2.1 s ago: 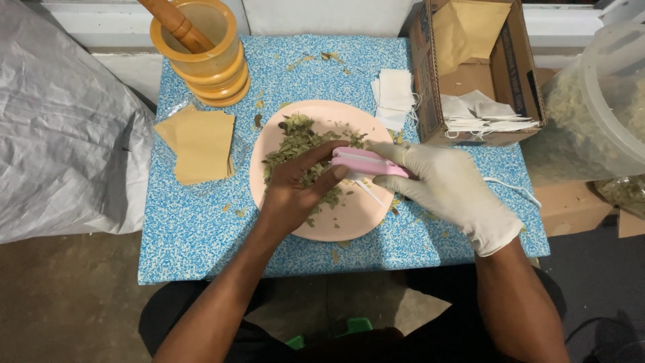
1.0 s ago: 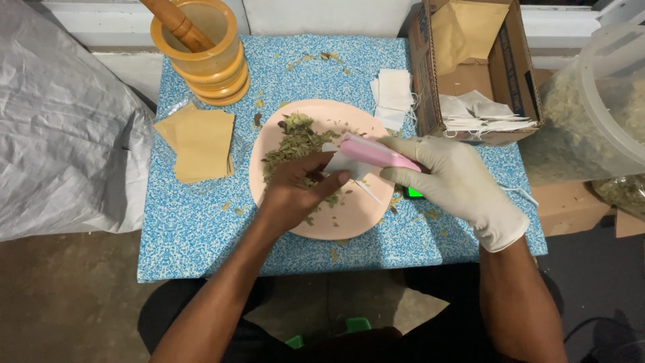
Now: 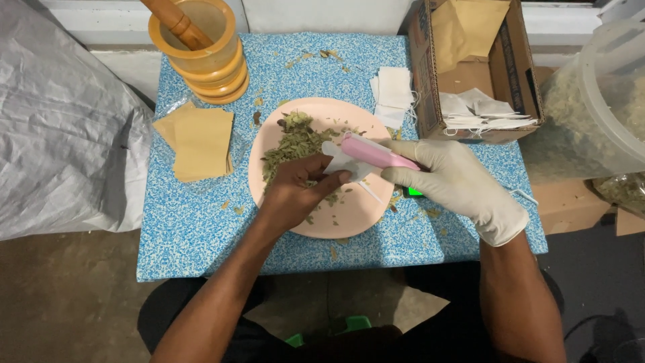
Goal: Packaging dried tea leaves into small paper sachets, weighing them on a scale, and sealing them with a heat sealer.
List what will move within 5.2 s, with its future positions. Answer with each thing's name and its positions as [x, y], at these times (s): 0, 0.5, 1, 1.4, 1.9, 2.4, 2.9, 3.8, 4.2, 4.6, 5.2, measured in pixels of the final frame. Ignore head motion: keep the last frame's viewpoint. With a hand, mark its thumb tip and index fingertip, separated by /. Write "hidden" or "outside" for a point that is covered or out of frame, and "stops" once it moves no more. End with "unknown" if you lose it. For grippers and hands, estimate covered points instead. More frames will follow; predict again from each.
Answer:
right hand: [376, 177]/[379, 148] [382, 173]/[382, 144] [382, 173]/[383, 144] [378, 175]/[380, 147] [379, 176]/[377, 150] [383, 178]/[382, 152] [378, 178]/[380, 147] [379, 173]/[379, 140] [377, 173]/[377, 142] [375, 178]/[374, 145] [390, 182]/[389, 148]

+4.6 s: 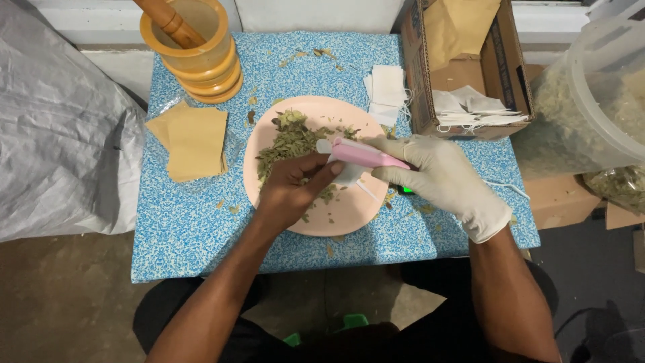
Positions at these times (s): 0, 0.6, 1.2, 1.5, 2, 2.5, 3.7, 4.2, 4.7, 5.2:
pink heat sealer: [380, 158] [388, 163] [477, 165] [475, 176] [473, 176] [480, 180] stops
filled white tea sachet: [346, 169] [347, 171] [345, 156] [338, 152] [334, 148] [348, 160] [342, 166] [402, 113] [474, 98] [465, 99]
left hand: [336, 166]/[345, 161] [335, 167]/[345, 160] [332, 161]/[311, 182] [325, 157]/[299, 182] [320, 154]/[321, 168] [332, 169]/[336, 164] [329, 171]/[335, 158] [322, 155]/[327, 134] [310, 145]/[317, 128] [305, 155]/[313, 134]
right hand: [370, 175]/[368, 143] [385, 179]/[383, 146] [465, 177]/[468, 144] [463, 188]/[475, 163] [460, 190]/[478, 161] [442, 169]/[436, 152] [346, 168]/[344, 155] [422, 104]/[425, 95] [485, 87]/[482, 82] [474, 95]/[481, 107]

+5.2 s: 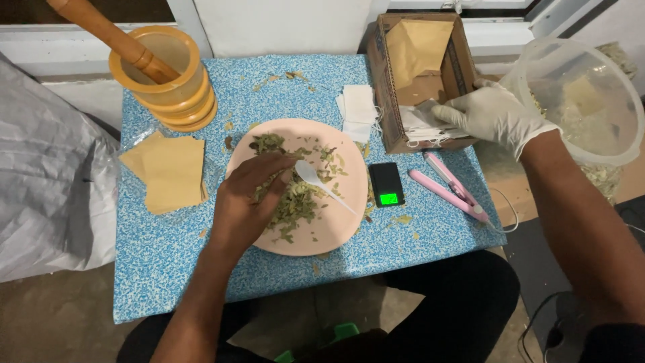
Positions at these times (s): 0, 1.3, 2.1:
empty white tea sachet: [359, 103] [354, 104] [318, 166]
right hand: [437, 110]/[445, 119] [366, 115]/[369, 110] [326, 159]/[303, 116]

